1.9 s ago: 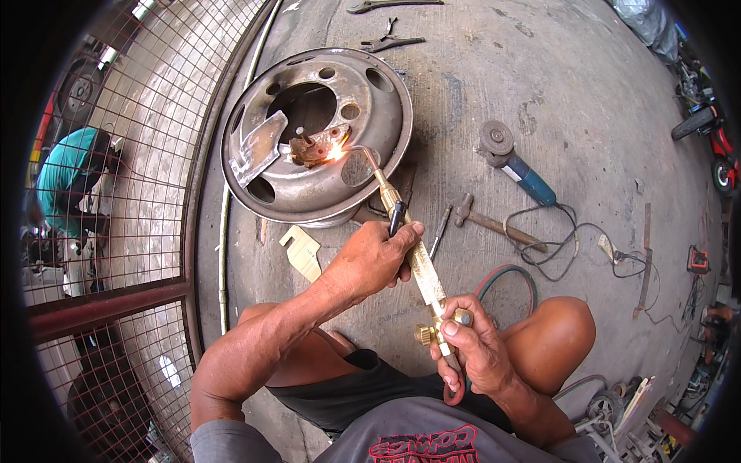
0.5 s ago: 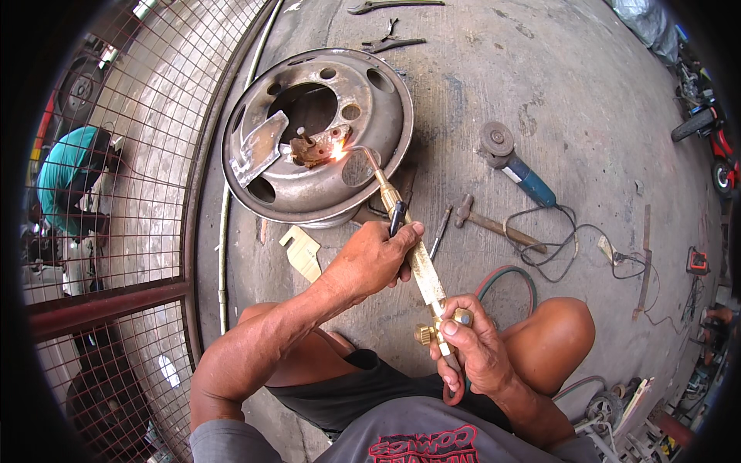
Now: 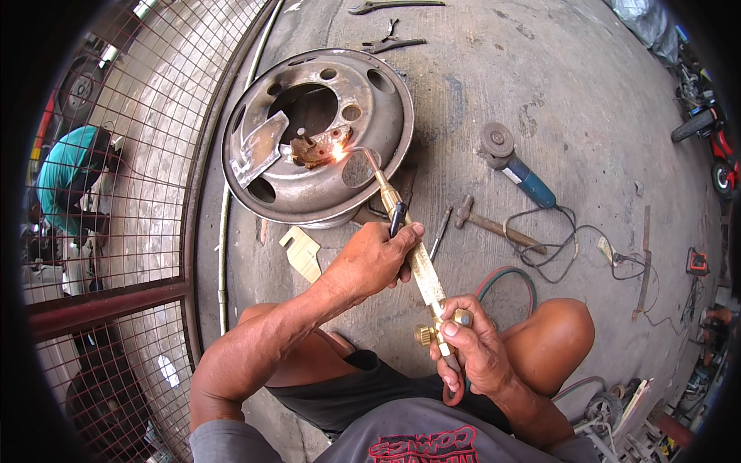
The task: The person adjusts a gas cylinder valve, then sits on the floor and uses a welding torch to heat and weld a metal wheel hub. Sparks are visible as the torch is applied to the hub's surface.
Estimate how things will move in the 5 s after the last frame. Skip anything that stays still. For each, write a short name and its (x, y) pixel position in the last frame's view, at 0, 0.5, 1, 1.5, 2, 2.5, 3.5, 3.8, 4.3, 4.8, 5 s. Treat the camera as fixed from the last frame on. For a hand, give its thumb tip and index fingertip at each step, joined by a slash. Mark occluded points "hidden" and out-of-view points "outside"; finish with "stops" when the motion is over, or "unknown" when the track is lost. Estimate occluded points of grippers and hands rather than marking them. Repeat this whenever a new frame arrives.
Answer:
right hand: (445, 325)/(442, 315) (447, 328)/(442, 313) (444, 326)/(443, 313) (443, 327)/(444, 314) (445, 324)/(445, 315) (446, 323)/(443, 315) (433, 341)/(445, 316) (433, 334)/(444, 316) (433, 333)/(445, 316) (445, 325)/(443, 316) (445, 325)/(442, 315)

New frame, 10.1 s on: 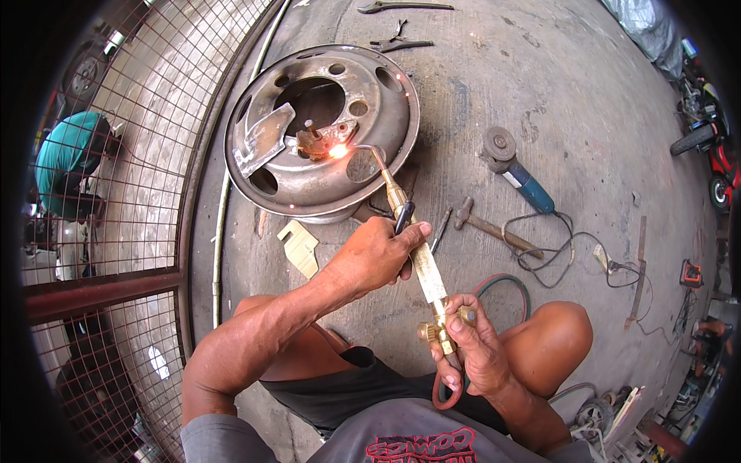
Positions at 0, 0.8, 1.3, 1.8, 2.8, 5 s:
brass gas welding torch: (423, 259) (423, 260) (424, 259) (424, 259) (425, 242) (429, 237)
left hand: (430, 225)/(406, 269) (431, 225)/(407, 268) (429, 225)/(406, 269) (428, 226)/(405, 266) (433, 208)/(411, 248) (432, 203)/(410, 238)
right hand: (453, 318)/(447, 310) (449, 322)/(445, 314) (447, 321)/(445, 315) (447, 321)/(446, 315) (441, 305)/(441, 301) (442, 298)/(442, 292)

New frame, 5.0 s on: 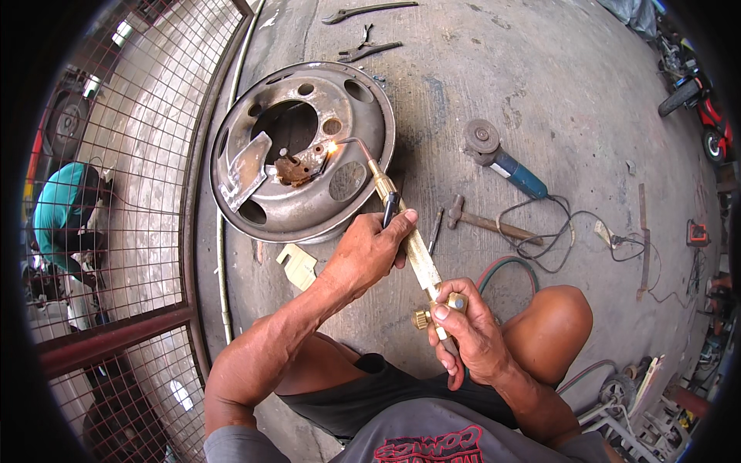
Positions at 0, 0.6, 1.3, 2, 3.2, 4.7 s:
right hand: (436, 307)/(437, 301) (436, 307)/(437, 301) (424, 331)/(439, 306) (429, 323)/(440, 301) (439, 314)/(438, 306) (438, 307)/(437, 302)

